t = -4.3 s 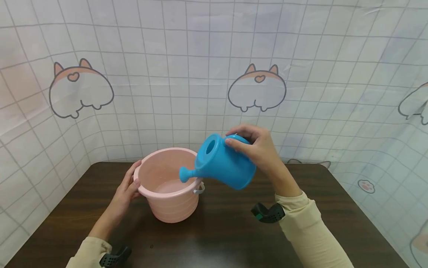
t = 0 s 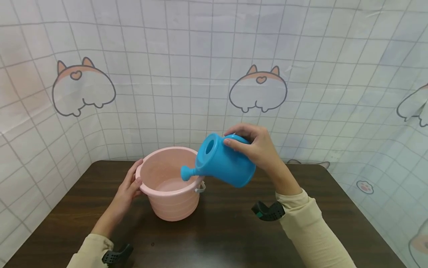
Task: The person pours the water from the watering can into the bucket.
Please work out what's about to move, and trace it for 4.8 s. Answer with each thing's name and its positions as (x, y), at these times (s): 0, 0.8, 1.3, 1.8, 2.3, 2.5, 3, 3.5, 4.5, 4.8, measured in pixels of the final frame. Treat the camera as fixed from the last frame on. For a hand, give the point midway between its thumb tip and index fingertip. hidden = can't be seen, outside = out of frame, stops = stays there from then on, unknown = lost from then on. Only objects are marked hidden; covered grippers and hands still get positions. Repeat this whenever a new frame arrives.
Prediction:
blue watering can: (225, 161) (226, 161) (226, 162) (228, 165) (229, 177) (230, 181) (235, 172) (248, 172) (251, 183) (250, 185)
right hand: (225, 138) (227, 138) (231, 140) (240, 148) (246, 159) (248, 162) (256, 160) (268, 163) (268, 180) (267, 181)

